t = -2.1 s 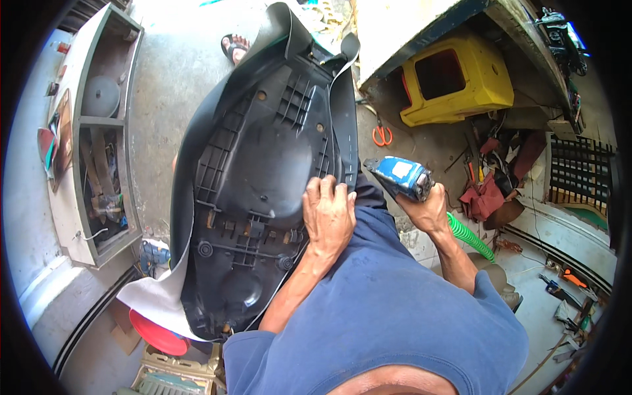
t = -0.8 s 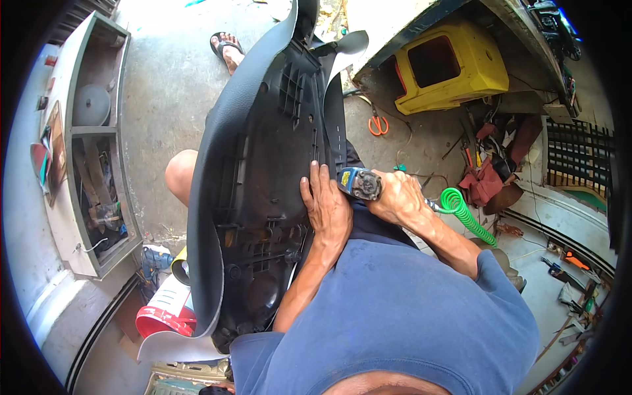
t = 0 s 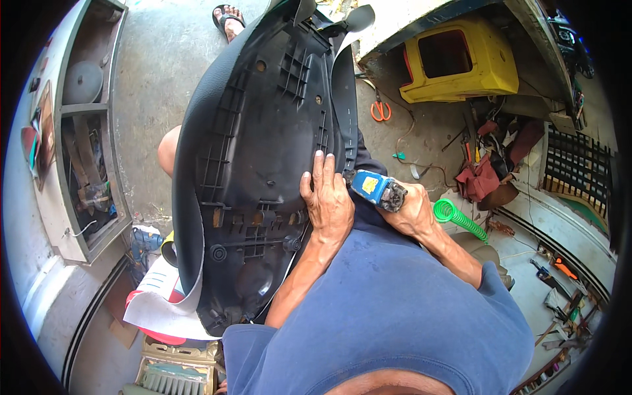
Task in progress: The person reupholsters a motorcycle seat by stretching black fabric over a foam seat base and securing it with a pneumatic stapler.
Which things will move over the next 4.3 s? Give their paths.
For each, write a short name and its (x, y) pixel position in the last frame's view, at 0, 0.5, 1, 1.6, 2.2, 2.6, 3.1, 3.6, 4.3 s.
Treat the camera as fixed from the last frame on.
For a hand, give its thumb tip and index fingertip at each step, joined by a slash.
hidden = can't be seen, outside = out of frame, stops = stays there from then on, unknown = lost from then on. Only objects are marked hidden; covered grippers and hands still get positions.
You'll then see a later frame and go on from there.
black motorcycle seat with vinyl cover: (263, 168) (266, 172) (278, 174) (278, 179) (267, 153) (241, 157) (262, 141) (275, 109) (260, 95)
blue pneumatic stapler with green hose: (376, 189) (364, 184) (388, 187) (369, 192) (506, 94) hidden hidden hidden hidden
left hand: (342, 179)/(338, 177) (335, 184)/(333, 175) (217, 184)/(176, 173) (252, 204)/(202, 187) (254, 168)/(198, 151) (326, 189)/(319, 147) (313, 144)/(318, 131) (312, 64)/(360, 44) (329, 68)/(361, 58)
right hand: (380, 198)/(380, 185) (373, 193)/(376, 186) (389, 202)/(392, 196) (375, 203)/(377, 194) (498, 129)/(498, 112) unknown

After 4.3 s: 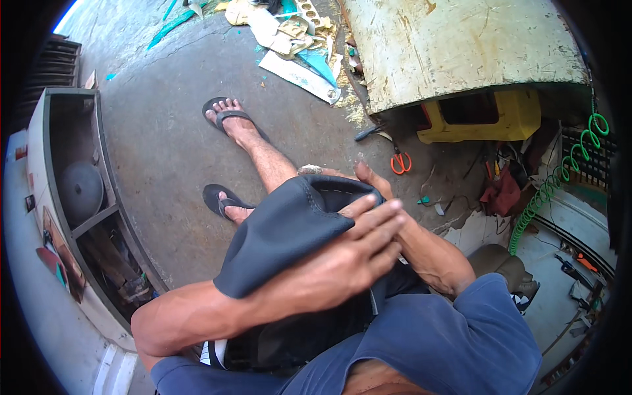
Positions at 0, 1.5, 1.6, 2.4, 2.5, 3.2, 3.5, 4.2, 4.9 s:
black motorcycle seat with vinyl cover: (301, 296) (320, 340) (320, 330) (315, 330) (315, 333) (315, 344) (316, 339) (316, 329) (320, 346)
blue pneumatic stapler with green hose: hidden hidden hidden (426, 263) (417, 267) (428, 249) (413, 259) (424, 273) (456, 249)
left hand: (366, 263)/(398, 236) (309, 325)/(357, 322) (328, 317)/(366, 309) (349, 307)/(378, 295) (352, 309)/(381, 293) (384, 313)/(379, 265) (371, 295)/(370, 280) (356, 284)/(357, 279) (383, 290)/(381, 268)

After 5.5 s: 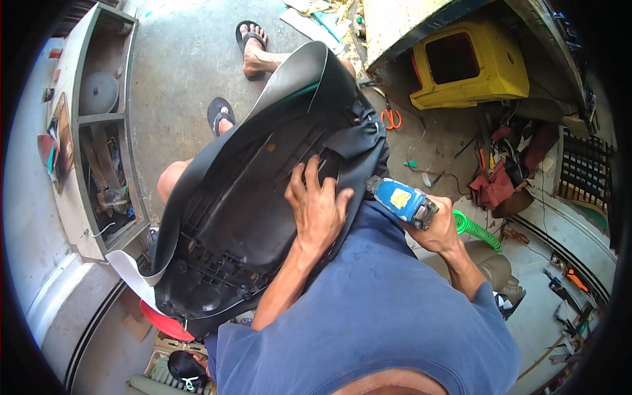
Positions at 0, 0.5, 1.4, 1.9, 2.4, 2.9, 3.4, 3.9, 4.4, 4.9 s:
blue pneumatic stapler with green hose: (403, 202) (386, 210) (364, 193) (366, 177) (387, 156) (360, 153) (355, 146) (363, 133) (363, 130) (355, 136)
left hand: (347, 192)/(332, 186) (353, 185)/(346, 180) (350, 185)/(344, 183) (349, 185)/(343, 183) (358, 162)/(349, 153) (351, 155)/(342, 156) (350, 155)/(343, 156) (350, 147)/(340, 151) (346, 148)/(337, 153) (345, 152)/(336, 158)
right hand: (403, 218)/(405, 200) (391, 224)/(394, 212) (381, 206)/(386, 196) (386, 192)/(394, 183) (406, 177)/(411, 169) (392, 170)/(401, 169) (392, 160)/(402, 156) (392, 149)/(401, 148) (392, 149)/(398, 146) (385, 151)/(393, 146)

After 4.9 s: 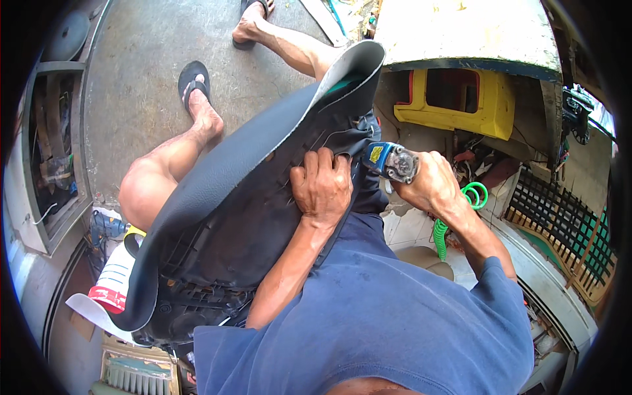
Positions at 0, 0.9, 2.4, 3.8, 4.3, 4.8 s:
black motorcycle seat with vinyl cover: (247, 207) (249, 207) (246, 200) hidden (128, 299) (290, 179)
blue pneumatic stapler with green hose: (389, 161) (396, 149) hidden (572, 68) stops
left hand: (348, 161)/(338, 167) (348, 150)/(337, 163) (350, 221)/(350, 186) unknown
right hand: (397, 173)/(402, 168) (402, 158)/(405, 148) unknown

